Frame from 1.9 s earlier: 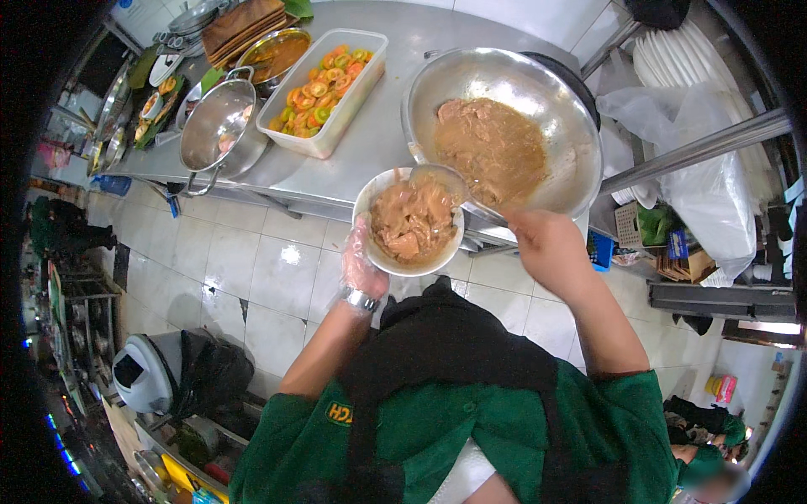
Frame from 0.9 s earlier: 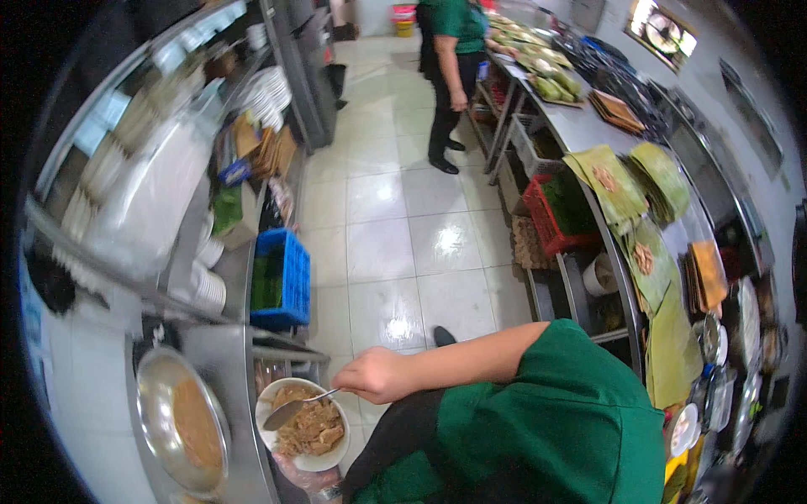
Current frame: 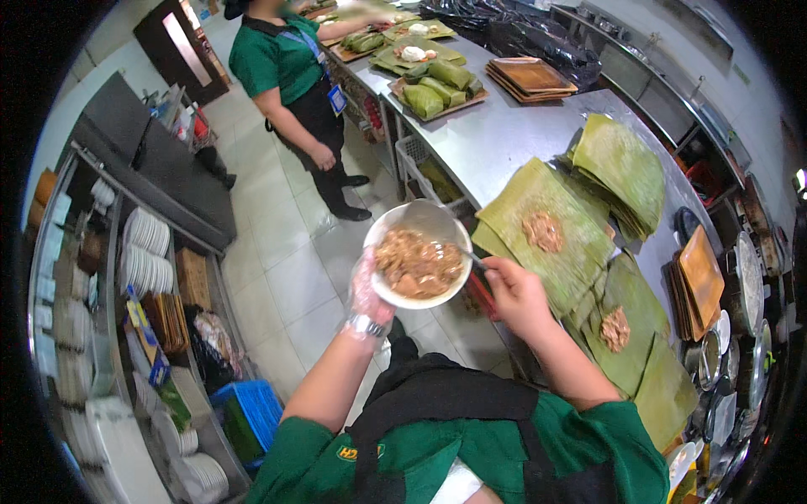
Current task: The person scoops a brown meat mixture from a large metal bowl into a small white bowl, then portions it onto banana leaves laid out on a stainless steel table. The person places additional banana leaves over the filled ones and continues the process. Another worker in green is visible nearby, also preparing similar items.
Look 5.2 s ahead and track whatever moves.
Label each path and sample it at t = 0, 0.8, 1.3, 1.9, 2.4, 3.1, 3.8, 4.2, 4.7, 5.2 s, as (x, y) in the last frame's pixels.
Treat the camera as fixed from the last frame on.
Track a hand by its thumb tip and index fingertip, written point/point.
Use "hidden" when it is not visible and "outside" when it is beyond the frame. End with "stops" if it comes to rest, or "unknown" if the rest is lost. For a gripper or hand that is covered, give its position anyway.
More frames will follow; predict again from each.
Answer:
small white bowl of meat: (417, 256) (486, 133) stops
metal serving spoon: (456, 244) (522, 140) (503, 125) (501, 146) (521, 114) (418, 35) (507, 103) (486, 116) (489, 135) (510, 113)
left hand: (371, 249)/(393, 238) (469, 114)/(477, 124) (419, 112)/(428, 124) (351, 152)/(351, 160) (315, 205)/(313, 211) (339, 192)/(341, 189) (339, 149)/(340, 148) (364, 90)/(368, 90) (464, 88)/(468, 85) (315, 206)/(319, 205)
right hand: (490, 277)/(484, 267) (532, 161)/(533, 161) (527, 136)/(523, 133) (531, 146)/(522, 146) (546, 110)/(539, 113) (427, 41)/(429, 40) (514, 102)/(519, 107) (497, 117)/(500, 124) (499, 142)/(501, 144) (525, 114)/(526, 117)

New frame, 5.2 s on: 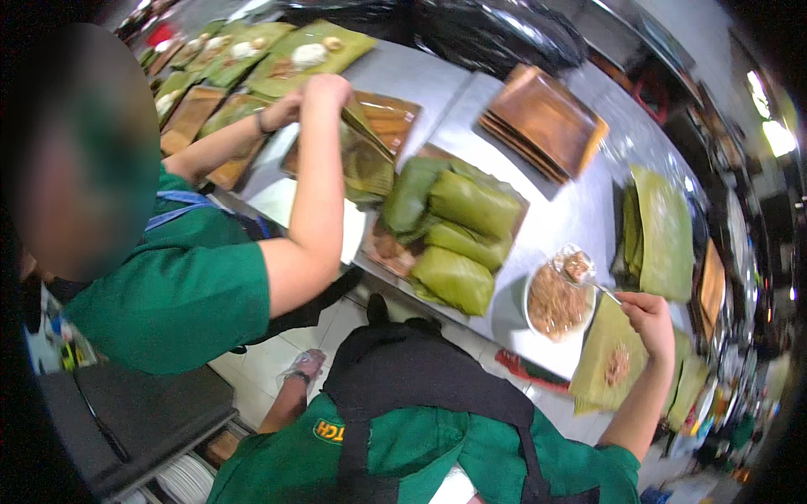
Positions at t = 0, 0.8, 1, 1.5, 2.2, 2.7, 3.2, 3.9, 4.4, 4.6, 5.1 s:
small white bowl of meat: (559, 299) (559, 299) (559, 299) (559, 299) (559, 299) (558, 288) (552, 281) (571, 287) (614, 322) (640, 353) (661, 389)
metal serving spoon: (591, 281) (318, 47) (301, 48) (342, 26) (618, 277) (592, 310) (594, 302) (603, 304) (613, 337) (639, 373) (663, 410)
left hand: (320, 367)/(320, 360) (333, 197)/(334, 193) (346, 144)/(349, 143) (334, 238)/(334, 237) (342, 354)/(340, 347) (512, 303)/(514, 287) (525, 298)/(525, 273) (538, 291)/(541, 285) (586, 332)/(587, 300) (616, 362)/(617, 333) (647, 387)/(647, 377)
right hand: (623, 306)/(617, 297) (332, 51)/(331, 50) (314, 54)/(315, 53) (365, 32)/(359, 34) (636, 310)/(634, 311) (601, 335)/(601, 328) (597, 333)/(594, 330) (611, 334)/(607, 324) (623, 354)/(616, 347) (646, 389)/(640, 382) (664, 426)/(663, 419)

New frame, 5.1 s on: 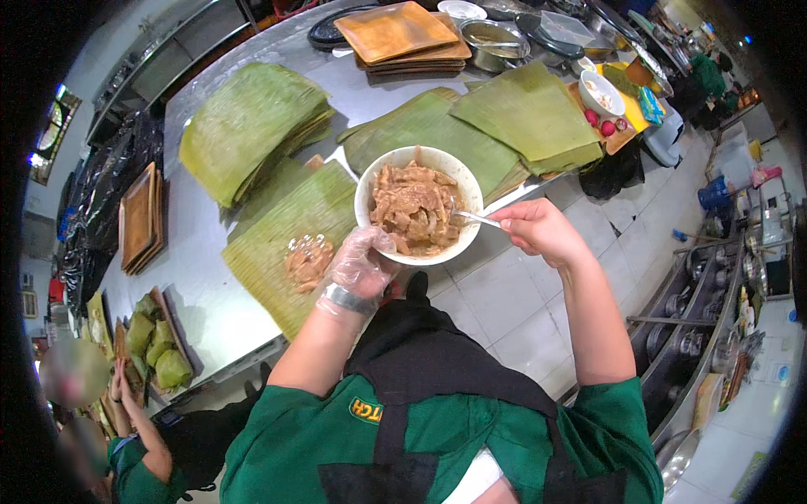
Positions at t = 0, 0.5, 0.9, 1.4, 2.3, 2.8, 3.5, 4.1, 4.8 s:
small white bowl of meat: (419, 205) (499, 120) (525, 117) (528, 122) (535, 111) (535, 109) (523, 123) (540, 130) (522, 166)
metal serving spoon: (464, 215) (535, 127) (559, 95) (547, 94) (551, 119) (538, 131) (551, 99) (555, 92) (542, 148)
left hand: (380, 238)/(389, 219) (460, 151)/(464, 143) (487, 154)/(487, 150) (504, 174)/(473, 153) (502, 125)/(492, 125) (496, 118)/(489, 121) (477, 147)/(465, 141) (495, 168)/(474, 160) (470, 213)/(458, 194)
right hand: (502, 226)/(489, 221) (570, 138)/(558, 137) (589, 103)/(580, 103) (578, 118)/(568, 106) (583, 117)/(572, 115) (568, 127)/(557, 129) (576, 108)/(569, 106) (585, 109)/(576, 100) (589, 151)/(567, 143)

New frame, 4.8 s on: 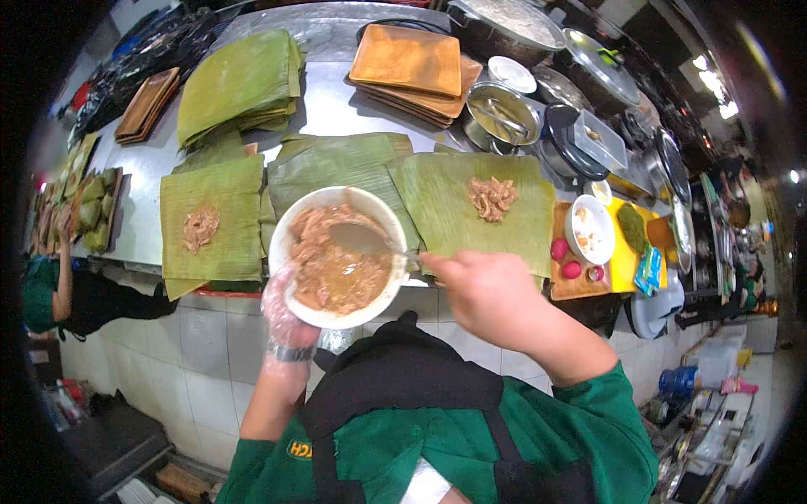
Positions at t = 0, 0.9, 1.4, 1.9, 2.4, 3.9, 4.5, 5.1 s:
small white bowl of meat: (338, 257) (133, 314) (109, 304) (97, 268) (93, 261) (110, 262) (119, 249) (119, 244)
metal serving spoon: (391, 249) (156, 291) (127, 283) (111, 259) (110, 252) (112, 259) (126, 248) (129, 247)
large green banana leaves: (236, 83) (236, 83) (240, 84) (243, 82) (198, 107) (136, 205) stops
left hand: (286, 271)/(304, 246) (110, 342)/(121, 319) (92, 327)/(104, 312) (78, 284)/(90, 270) (74, 274)/(87, 260) (94, 271)/(105, 257) (104, 261)/(115, 244) (107, 261)/(116, 235)
right hand: (461, 285)/(432, 260) (269, 116)/(278, 101) (249, 106)/(257, 113) (270, 104)/(278, 109) (225, 123)/(245, 116) (119, 267)/(128, 259) (131, 255)/(134, 246) (134, 258)/(137, 253)

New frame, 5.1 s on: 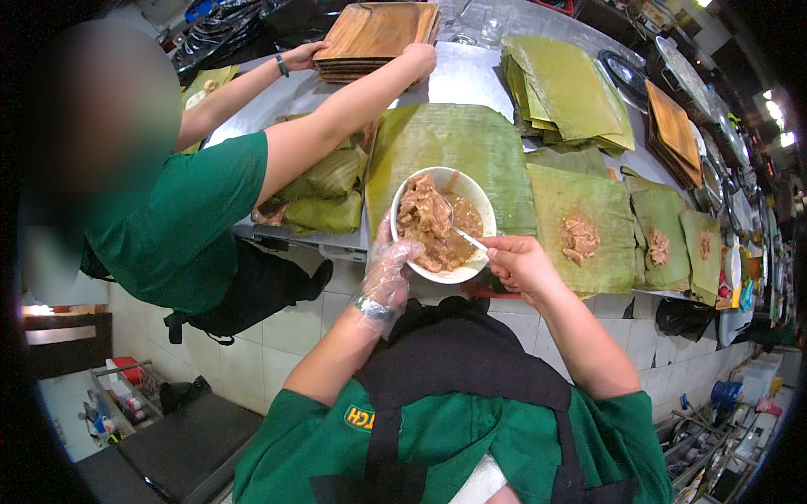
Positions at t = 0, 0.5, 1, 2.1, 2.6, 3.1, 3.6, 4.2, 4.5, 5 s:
small white bowl of meat: (443, 224) (431, 223) (396, 249) (414, 223) (414, 220) (347, 227) (335, 235) (364, 217) (346, 200) (341, 182)
metal serving spoon: (456, 231) (487, 193) (510, 162) (466, 202) (452, 232) (391, 226) (379, 229) (411, 203) (394, 190) (384, 182)
pale yellow-green banana leaves: (567, 91) (567, 91) (567, 91) (567, 91) (567, 91) (556, 92) (562, 94) (498, 73) (455, 79) (436, 75)
left hand: (418, 248)/(405, 206) (395, 244)/(397, 213) (351, 279)/(362, 245) (367, 248)/(386, 216) (367, 248)/(386, 214) (313, 270)/(313, 234) (304, 283)/(304, 240) (325, 269)/(335, 230) (309, 251)/(313, 212) (302, 220)/(319, 179)
right hand: (489, 252)/(476, 243) (518, 218)/(505, 210) (529, 180)/(525, 175) (505, 237)/(488, 227) (595, 124)/(591, 130) (598, 120)/(613, 121) (607, 128)/(616, 128) (552, 89)/(551, 89) (501, 96)/(509, 94) (434, 217)/(437, 189)

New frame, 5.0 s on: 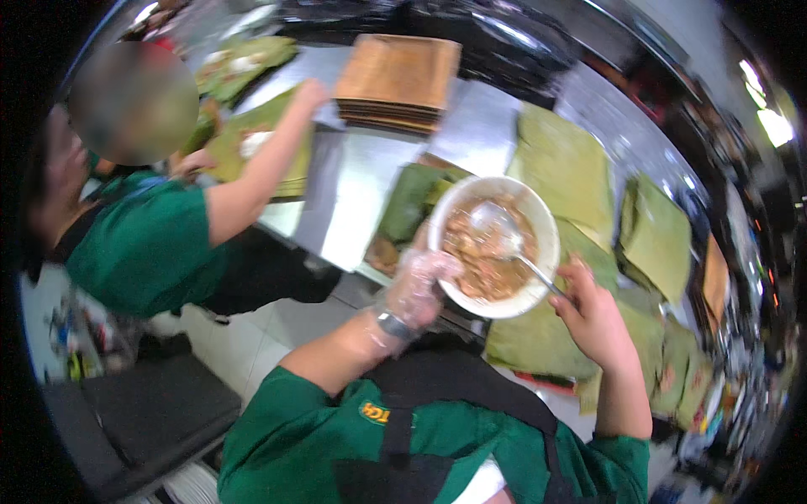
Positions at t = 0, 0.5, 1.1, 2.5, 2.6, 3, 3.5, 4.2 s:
small white bowl of meat: (493, 246) (521, 259) (553, 308) (539, 271) (509, 251) (363, 181) (434, 230) (599, 296)
metal serving spoon: (522, 258) (567, 278) (595, 312) (609, 259) (589, 240) (473, 192) (499, 231) (648, 308)
left hand: (451, 268)/(461, 229) (480, 273)/(488, 224) (519, 312)/(527, 274) (482, 286)/(495, 269) (453, 267)/(469, 235) (323, 199)/(347, 162) (355, 224)/(385, 216) (571, 292)/(572, 273)
right hand: (556, 304)/(563, 282) (600, 320)/(597, 307) (624, 345)/(615, 338) (647, 307)/(640, 298) (631, 288)/(625, 279) (509, 214)/(507, 209) (530, 314)/(533, 284) (658, 346)/(657, 332)

